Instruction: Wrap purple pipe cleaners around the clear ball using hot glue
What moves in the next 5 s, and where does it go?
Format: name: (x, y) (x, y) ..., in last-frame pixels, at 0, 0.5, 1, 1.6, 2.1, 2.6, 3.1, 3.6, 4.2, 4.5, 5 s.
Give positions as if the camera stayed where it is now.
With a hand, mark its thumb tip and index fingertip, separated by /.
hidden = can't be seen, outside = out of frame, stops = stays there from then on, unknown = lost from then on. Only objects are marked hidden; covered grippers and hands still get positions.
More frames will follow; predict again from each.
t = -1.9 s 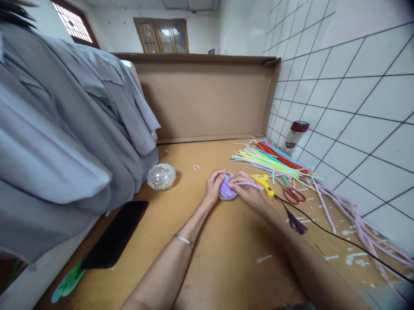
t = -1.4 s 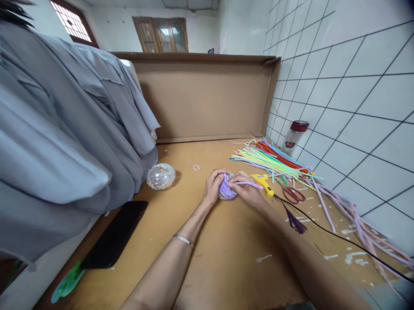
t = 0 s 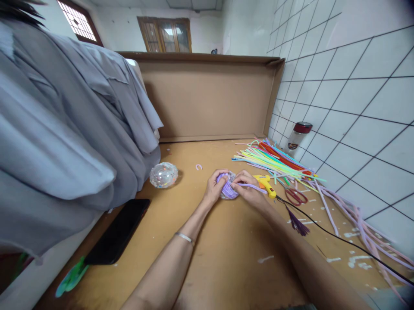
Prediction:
right hand: (231, 183)/(233, 188) (232, 183)/(233, 187) (231, 184)/(230, 183) (232, 183)/(226, 176) (231, 183)/(227, 178) (232, 183)/(233, 185) (232, 183)/(228, 184) stops

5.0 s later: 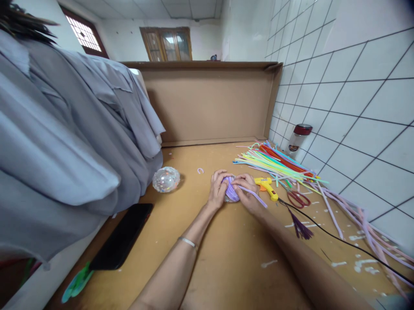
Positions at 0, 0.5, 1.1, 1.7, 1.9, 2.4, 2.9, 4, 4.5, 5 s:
clear ball partly covered in purple pipe cleaners: (231, 189) (232, 189) (231, 188) (232, 188) (232, 188) (233, 189) (232, 188) (230, 184) (224, 183) (224, 182)
purple pipe cleaner: (252, 193) (253, 191) (254, 190) (254, 189) (254, 190) (255, 191) (254, 190) (242, 169) (224, 161) (226, 160)
yellow hot glue gun: (267, 185) (267, 185) (267, 185) (267, 185) (267, 185) (267, 185) (267, 185) (267, 185) (260, 182) (261, 169)
left hand: (226, 180)/(232, 177) (229, 182)/(232, 176) (243, 197)/(234, 178) (242, 197)/(234, 178) (241, 197)/(234, 178) (243, 199)/(235, 176) (243, 198)/(234, 176) (238, 192)/(227, 173) (230, 186)/(219, 172) (231, 185)/(220, 171)
right hand: (235, 186)/(231, 186) (236, 185)/(232, 184) (237, 185)/(233, 184) (236, 185)/(233, 183) (236, 185)/(233, 184) (237, 185)/(233, 184) (236, 185)/(233, 183) (244, 181)/(243, 177) (259, 184)/(269, 181) (262, 176)/(268, 172)

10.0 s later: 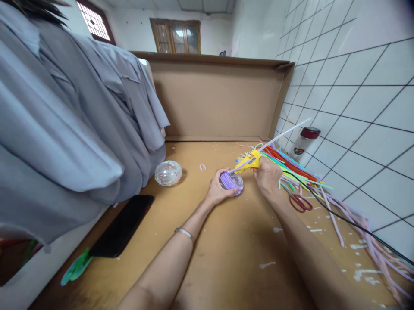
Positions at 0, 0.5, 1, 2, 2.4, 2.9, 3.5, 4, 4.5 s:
purple pipe cleaner: (243, 164) (242, 164) (241, 166) (240, 167) (239, 168) (240, 177) (248, 185) (248, 189) (247, 192)
yellow hot glue gun: (250, 160) (250, 160) (255, 162) (251, 181) (267, 189) stops
right hand: (257, 166)/(257, 165) (257, 166)/(258, 165) (259, 168)/(261, 166) (255, 176)/(254, 175) (238, 177)/(239, 168) (238, 176)/(235, 178) (240, 183)/(238, 185) (240, 185)/(238, 187) (239, 187)/(235, 189)

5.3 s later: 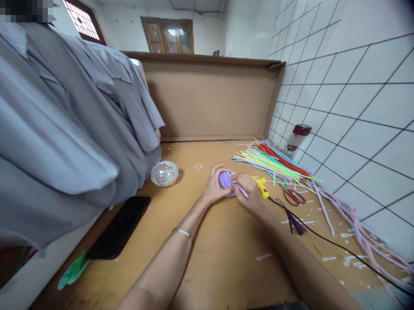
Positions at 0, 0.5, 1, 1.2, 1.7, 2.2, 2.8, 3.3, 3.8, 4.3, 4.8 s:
purple pipe cleaner: (241, 189) (242, 189) (240, 189) (240, 190) (240, 191) (235, 184) (235, 184) (241, 180) (231, 178) stops
yellow hot glue gun: (261, 185) (261, 185) (261, 185) (261, 185) (261, 185) (261, 185) (261, 185) (261, 185) (252, 178) (254, 179) (257, 167)
left hand: (231, 189)/(228, 172) (232, 188)/(231, 172) (236, 190)/(231, 173) (237, 192)/(232, 174) (237, 189)/(234, 175) (235, 187)/(229, 170) (236, 188)/(231, 171) (236, 188)/(233, 172) (232, 183)/(224, 167) (230, 182)/(222, 164) (228, 180)/(221, 166)
right hand: (235, 185)/(231, 186) (236, 184)/(232, 186) (234, 184)/(231, 184) (234, 184)/(231, 185) (235, 184)/(231, 183) (233, 182)/(230, 175) (235, 184)/(230, 174) (238, 179)/(231, 173) (249, 175)/(255, 176) (254, 181)/(262, 184) (256, 171)/(263, 171)

